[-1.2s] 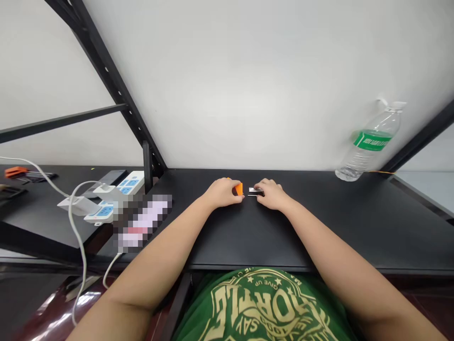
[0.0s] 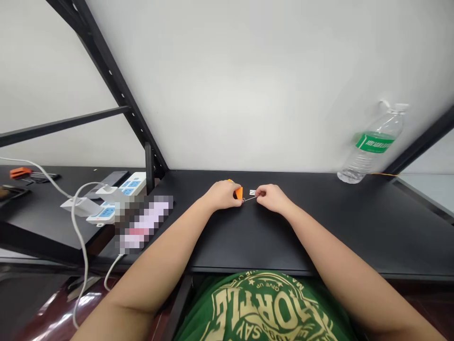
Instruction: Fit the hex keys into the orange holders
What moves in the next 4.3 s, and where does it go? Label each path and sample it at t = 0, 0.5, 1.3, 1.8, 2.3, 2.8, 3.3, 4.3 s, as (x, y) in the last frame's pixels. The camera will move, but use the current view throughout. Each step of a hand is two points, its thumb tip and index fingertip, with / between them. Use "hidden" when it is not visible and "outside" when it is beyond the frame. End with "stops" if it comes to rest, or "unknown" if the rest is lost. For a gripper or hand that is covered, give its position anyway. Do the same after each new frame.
silver hex key: hidden hidden hidden hidden hidden (261, 192) (261, 181) (254, 184)
left hand: (243, 201)/(237, 198) (244, 200)/(237, 198) (241, 198)/(235, 196) (242, 198)/(238, 195) (242, 199)/(238, 196) (243, 199)/(240, 194) (247, 192)/(243, 190) (248, 201)/(241, 200)
right hand: (261, 200)/(257, 200) (262, 197)/(257, 192) (259, 200)/(257, 201) (257, 198)/(254, 191) (256, 193)/(256, 192) (272, 192)/(268, 193) (270, 184)/(266, 182) (266, 183)/(256, 186)

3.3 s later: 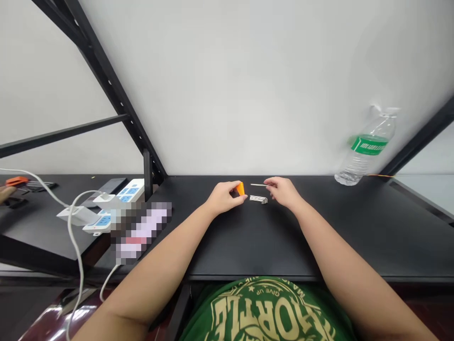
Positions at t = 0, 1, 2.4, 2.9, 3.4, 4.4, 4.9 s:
orange hex key holder: (240, 189) (241, 196) (242, 194) (243, 195) (244, 199) (244, 196) (245, 195)
silver hex key: (260, 185) (253, 189) (254, 189) (254, 189) (253, 194) (244, 191) (244, 190)
left hand: (246, 196)/(242, 195) (247, 205)/(240, 204) (247, 202)/(240, 200) (248, 202)/(242, 201) (250, 209)/(243, 205) (250, 204)/(246, 199) (249, 203)/(246, 199)
right hand: (270, 187)/(265, 185) (264, 187)/(255, 190) (262, 189)/(258, 191) (263, 188)/(257, 191) (259, 193)/(253, 197) (269, 196)/(266, 199) (273, 201)/(272, 200)

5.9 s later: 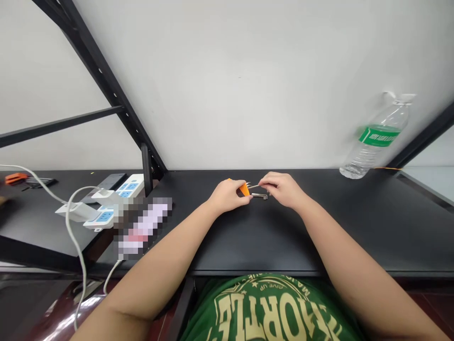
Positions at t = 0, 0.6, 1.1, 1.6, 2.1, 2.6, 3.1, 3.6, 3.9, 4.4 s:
silver hex key: (256, 186) (248, 188) (245, 187) (244, 187) (242, 185) hidden hidden hidden hidden hidden
silver hex key: hidden hidden (259, 194) (268, 193) (255, 186) (254, 191) (248, 191) stops
right hand: (265, 184)/(258, 189) (257, 191)/(252, 193) (269, 190)/(266, 194) (276, 197)/(274, 195) (264, 185)/(258, 189) (260, 190)/(252, 196) (257, 194)/(254, 194) (255, 196)/(250, 190) (268, 195)/(265, 196) (273, 199)/(271, 199)

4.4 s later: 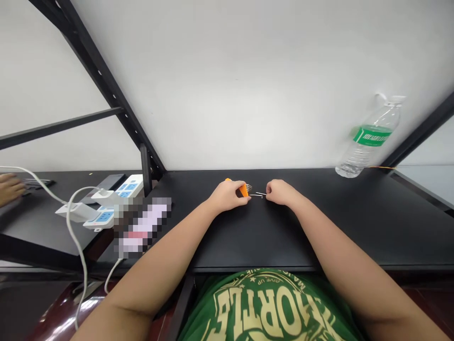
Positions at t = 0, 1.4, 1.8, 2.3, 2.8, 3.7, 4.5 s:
thin silver hex key: (262, 193) (250, 190) (247, 191) (246, 190) (245, 190) hidden hidden
right hand: (270, 198)/(269, 198) (254, 192)/(248, 194) (254, 194)/(252, 197) (253, 193)/(248, 185) (264, 193)/(262, 195) (261, 192)/(258, 195) (261, 190)/(257, 194)

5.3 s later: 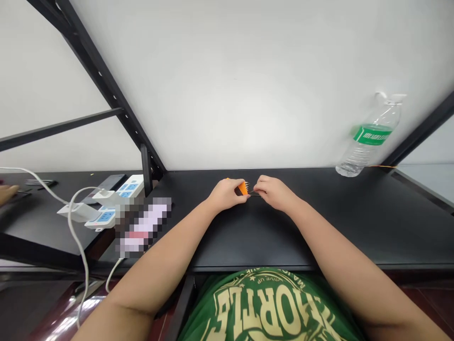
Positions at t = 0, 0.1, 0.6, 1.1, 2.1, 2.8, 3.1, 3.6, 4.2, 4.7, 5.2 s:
thin silver hex key: (253, 190) (251, 191) (251, 189) (250, 191) (243, 187) hidden hidden hidden hidden hidden hidden
left hand: (247, 197)/(244, 193) (248, 197)/(244, 194) (247, 196)/(243, 193) (247, 198)/(243, 194) (246, 195)/(246, 184) (242, 193)/(246, 179) (243, 194)/(247, 180) (247, 194)/(249, 180) (250, 192)/(249, 176) (250, 188)/(250, 177) (244, 177)/(241, 184)
right hand: (258, 190)/(254, 195) (257, 190)/(254, 196) (259, 188)/(255, 194) (257, 190)/(253, 195) (258, 195)/(257, 196) (258, 195)/(257, 197) (256, 191)/(255, 197) (251, 187)/(252, 188) (249, 182)/(251, 182) (249, 180)/(251, 189) (248, 181)/(251, 193)

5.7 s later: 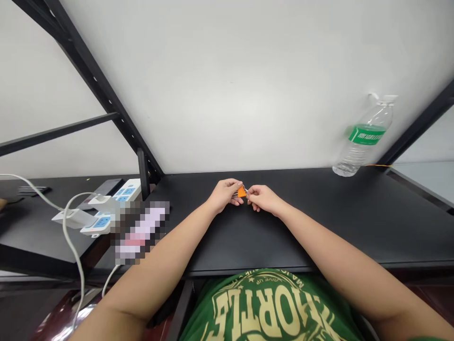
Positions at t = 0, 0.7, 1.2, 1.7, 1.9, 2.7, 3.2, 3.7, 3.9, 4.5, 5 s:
thick silver hex key: hidden hidden hidden hidden (240, 193) (242, 192) (247, 193) (253, 191) (253, 193) stops
thick silver hex key: hidden hidden hidden hidden hidden hidden hidden hidden (239, 190) (244, 192) (255, 193)
left hand: (245, 181)/(243, 186) (248, 190)/(249, 189) (247, 187)/(247, 184) (246, 196)/(244, 181) stops
right hand: (246, 198)/(248, 198) (244, 190)/(249, 196) (243, 194)/(246, 193) (245, 196)/(247, 191) (246, 196)/(247, 192) (252, 190)/(250, 188) (253, 196)/(251, 190) (264, 192)/(264, 192) (264, 195)/(261, 193) (254, 194)/(253, 188) (261, 196)/(257, 194)

